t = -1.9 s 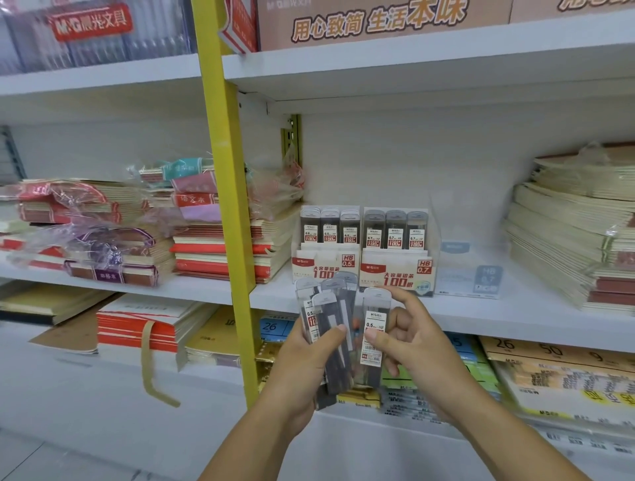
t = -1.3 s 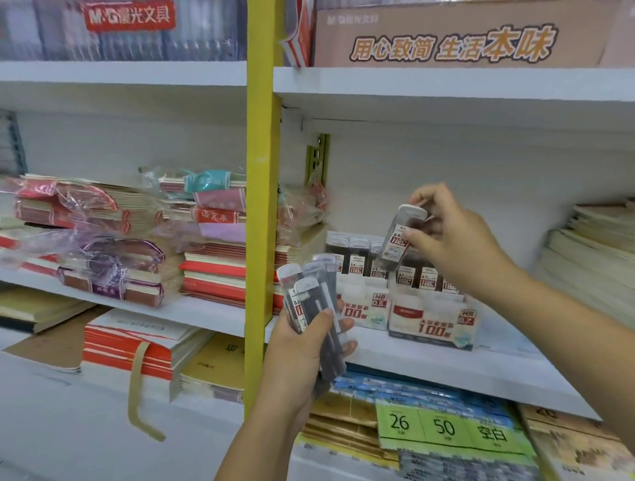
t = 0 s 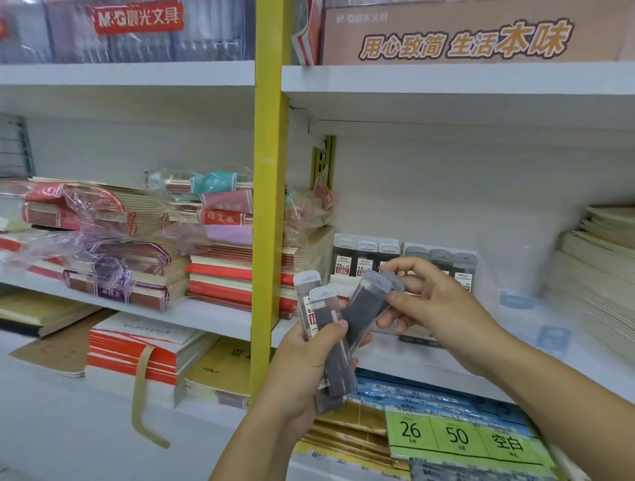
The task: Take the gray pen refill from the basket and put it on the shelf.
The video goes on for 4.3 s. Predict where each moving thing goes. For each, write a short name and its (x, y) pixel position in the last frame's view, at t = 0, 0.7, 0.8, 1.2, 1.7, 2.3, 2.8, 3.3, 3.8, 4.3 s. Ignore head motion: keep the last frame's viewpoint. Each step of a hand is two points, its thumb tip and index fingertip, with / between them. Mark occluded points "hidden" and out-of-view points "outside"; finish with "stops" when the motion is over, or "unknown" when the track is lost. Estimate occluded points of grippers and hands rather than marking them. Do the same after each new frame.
gray refill case with gray cap: (365, 305) (385, 294) (387, 292) (411, 261) (475, 265) (477, 267) (477, 267) hidden hidden hidden
gray refill case with gray cap: hidden (340, 298) (339, 297) (338, 292) (388, 301) (427, 318) (452, 321) (498, 256) (467, 278) (465, 279)
gray refill case with clear cap: (331, 337) (313, 334) (311, 332) (310, 326) (355, 328) (387, 346) (391, 353) (385, 334) (379, 336) (424, 359)
bunch of gray refill cases: (322, 332) (309, 331) (307, 329) (308, 323) (355, 325) (380, 344) (385, 353) (377, 339) (371, 335) (397, 358)
left hand: (344, 322)/(344, 310) (324, 318)/(319, 301) (322, 316)/(315, 298) (321, 310)/(314, 293) (370, 316)/(365, 300) (404, 333)/(400, 315) (409, 333)/(407, 321) (401, 319)/(401, 333) (390, 330)/(402, 335) (429, 348)/(427, 333)
right hand: (383, 292)/(377, 270) (401, 271)/(396, 260) (403, 277)/(404, 252) (427, 246)/(438, 227) (471, 251)/(469, 231) (440, 294)/(431, 270) (470, 307)/(460, 286) (512, 237)/(506, 222) (464, 254)/(465, 253) (431, 326)/(430, 301)

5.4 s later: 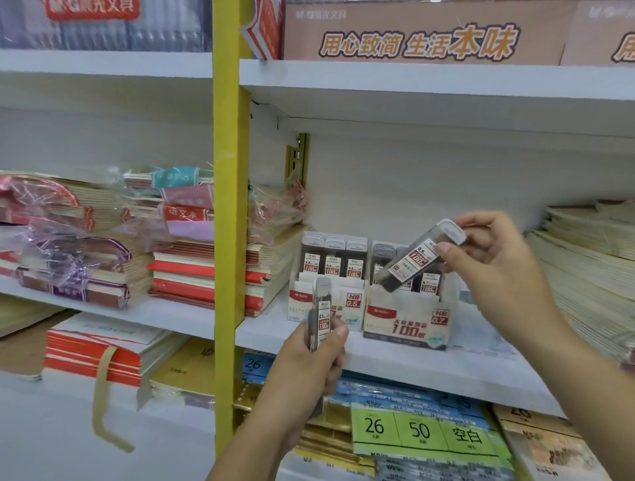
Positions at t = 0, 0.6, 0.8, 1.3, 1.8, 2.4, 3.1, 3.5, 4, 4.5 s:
gray refill case with clear cap: (420, 256) (353, 247) (341, 236) (309, 261) hidden hidden hidden hidden hidden hidden
gray refill case with clear cap: (322, 317) (289, 301) (282, 304) (273, 306) (293, 305) (304, 260) stops
gray refill case with gray cap: (313, 340) (275, 323) (266, 328) (250, 333) (260, 339) (253, 325) (295, 324) (407, 244) (403, 272) (407, 273)
bunch of gray refill cases: (319, 327) (281, 311) (274, 313) (261, 319) hidden hidden hidden hidden hidden hidden
left hand: (343, 324)/(349, 330) (292, 311)/(301, 299) (282, 308)/(289, 300) (269, 306)/(274, 298) (282, 309)/(291, 307) (263, 313)/(270, 309) (302, 323)/(307, 304) (365, 328)/(358, 284) (368, 340)/(361, 289) outside
right hand: (438, 242)/(454, 225) (354, 230)/(352, 217) (346, 221)/(349, 206) (309, 241)/(309, 230) (291, 275)/(284, 259) (301, 249)/(302, 231) (301, 290)/(284, 274) (427, 224)/(419, 209) (387, 255)/(382, 245) outside

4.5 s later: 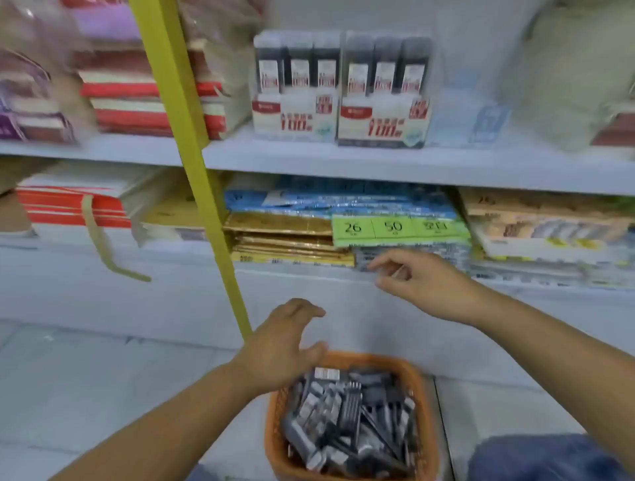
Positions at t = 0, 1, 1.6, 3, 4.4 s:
bunch of gray refill cases: hidden (330, 406) (315, 390) (333, 217) (271, 172)
gray refill case with gray cap: hidden hidden (387, 397) (373, 196) (348, 118)
left hand: (327, 337)/(325, 308) (331, 418)/(323, 399) (318, 396)/(314, 386) (356, 217)/(352, 201) (297, 168)/(286, 158)
right hand: (374, 278)/(365, 272) (368, 409)/(370, 404) (373, 402)/(379, 398) (348, 178)/(339, 162) (365, 97)/(358, 53)

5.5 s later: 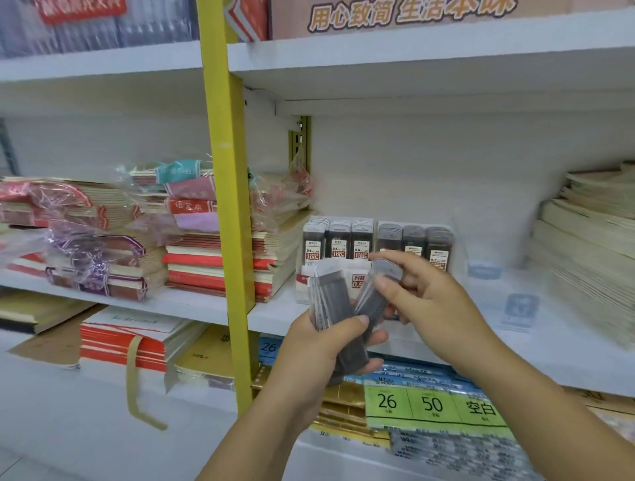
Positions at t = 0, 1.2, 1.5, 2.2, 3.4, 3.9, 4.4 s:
bunch of gray refill cases: (337, 317) (336, 299) (341, 305) (342, 310) (262, 295) (269, 305) (253, 295)
gray refill case with gray cap: (375, 298) (392, 253) (388, 252) (391, 244) hidden hidden hidden
gray refill case with clear cap: hidden hidden (355, 300) (389, 306) (313, 247) (300, 245) hidden
gray refill case with clear cap: hidden hidden hidden (352, 304) (273, 292) (311, 274) (315, 234)
gray refill case with clear cap: hidden hidden hidden hidden (256, 295) (275, 302) (260, 292)
gray refill case with clear cap: hidden hidden hidden hidden (242, 300) (255, 306) (239, 299)
left hand: (367, 315)/(362, 301) (356, 309)/(363, 317) (359, 305)/(374, 306) (376, 323)/(373, 310) (276, 295)/(282, 288) (285, 287)/(301, 289) (265, 280)/(281, 283)
right hand: (375, 279)/(364, 254) (394, 236)/(396, 217) (400, 230)/(396, 214) (397, 267)/(393, 257) (313, 226)/(311, 217) (320, 249)/(312, 237) (315, 219)/(313, 208)

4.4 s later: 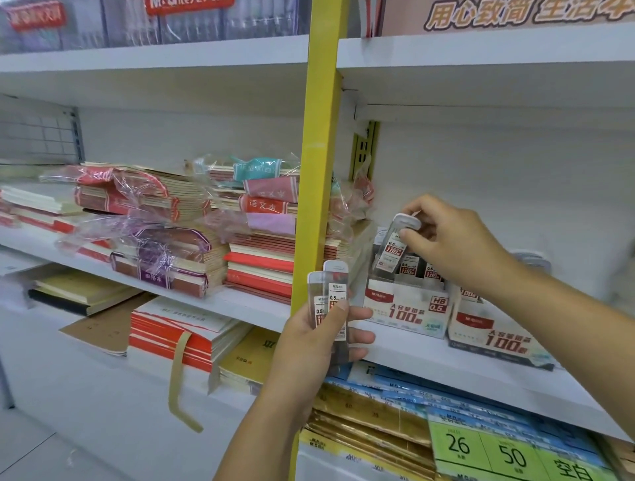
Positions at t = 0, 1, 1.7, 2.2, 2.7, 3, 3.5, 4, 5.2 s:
gray refill case with clear cap: (394, 248) (382, 261) stops
gray refill case with clear cap: (336, 305) (413, 238) (416, 236) (409, 263) hidden hidden hidden hidden hidden
gray refill case with clear cap: (317, 311) (332, 317) (329, 313) (351, 311) (428, 243) (413, 260) stops
left hand: (343, 293)/(360, 297) (348, 291)/(358, 306) (335, 306)/(345, 302) (355, 308)/(363, 298) (394, 303)/(380, 270) (400, 313)/(376, 261) (397, 402)/(395, 358) outside outside
right hand: (397, 231)/(396, 220) (434, 206)/(432, 199) (418, 204)/(415, 197) (413, 248)/(411, 231) (446, 211)/(440, 200) (412, 240)/(411, 222) (480, 319)/(463, 312) outside outside

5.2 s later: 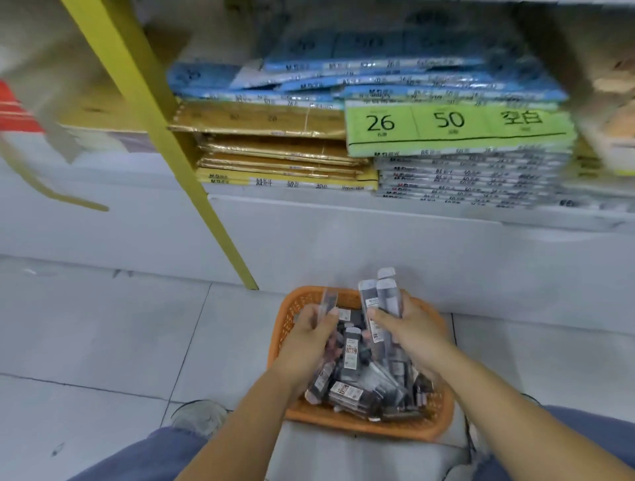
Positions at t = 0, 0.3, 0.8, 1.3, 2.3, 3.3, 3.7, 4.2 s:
gray refill case with clear cap: (389, 303) (407, 252) (525, 27) outside outside outside hidden hidden
bunch of gray refill cases: (327, 309) (344, 263) (324, 27) outside outside outside outside outside
left hand: (338, 311)/(335, 323) (378, 281)/(381, 265) (443, 41)/(395, 63) outside outside outside outside outside
right hand: (368, 306)/(369, 292) (376, 240)/(366, 230) outside/(467, 10) outside unknown

